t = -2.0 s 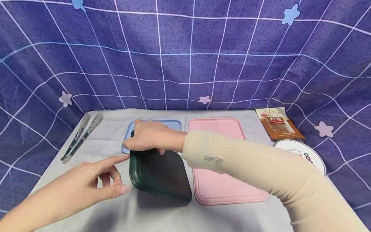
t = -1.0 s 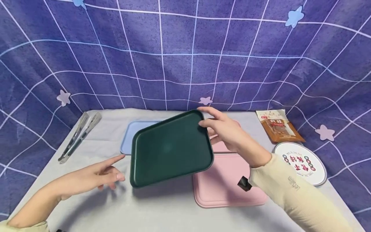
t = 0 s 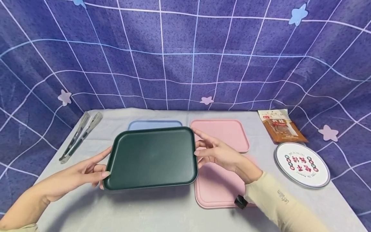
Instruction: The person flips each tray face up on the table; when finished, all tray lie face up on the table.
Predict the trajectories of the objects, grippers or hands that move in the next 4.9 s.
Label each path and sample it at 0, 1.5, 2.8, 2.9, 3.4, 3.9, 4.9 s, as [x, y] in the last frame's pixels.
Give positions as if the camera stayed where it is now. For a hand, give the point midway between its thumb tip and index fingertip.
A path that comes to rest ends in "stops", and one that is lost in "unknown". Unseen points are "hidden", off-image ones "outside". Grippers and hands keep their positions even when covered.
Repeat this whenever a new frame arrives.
dark green tray: [152, 158] [144, 175] [144, 181] [144, 181] [144, 181] [145, 182] [146, 174]
left hand: [105, 159] [100, 173] [105, 178] [105, 178] [106, 179] [106, 181] [149, 159]
right hand: [189, 140] [179, 167] [176, 175] [176, 175] [177, 176] [177, 176] [224, 162]

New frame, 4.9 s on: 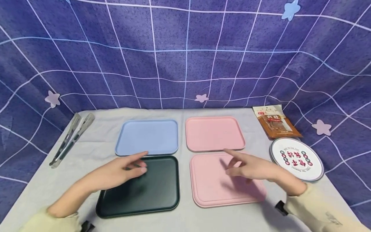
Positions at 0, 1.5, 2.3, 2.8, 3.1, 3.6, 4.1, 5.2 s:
pink tray: [226, 179] [226, 176] [228, 166] [228, 163] [230, 162] [231, 162] [233, 163] [248, 158]
left hand: [144, 160] [189, 178] [199, 159] [202, 154] [205, 151] [213, 154] [214, 151] [216, 165]
right hand: [220, 160] [251, 169] [251, 170] [250, 169] [252, 166] [226, 134] [210, 132] [231, 121]

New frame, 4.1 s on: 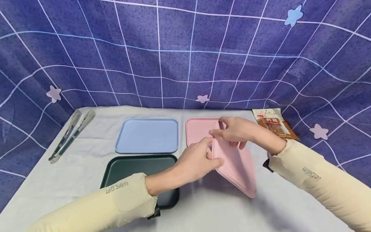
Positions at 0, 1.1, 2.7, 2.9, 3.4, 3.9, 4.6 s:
pink tray: [234, 162] [249, 159] [254, 155] [248, 154] [234, 158] [228, 161] [225, 170]
left hand: [215, 151] [217, 164] [201, 152] [198, 152] [188, 152] [184, 154] [184, 162]
right hand: [211, 132] [233, 122] [280, 131] [276, 132] [269, 145] [262, 152] [258, 164]

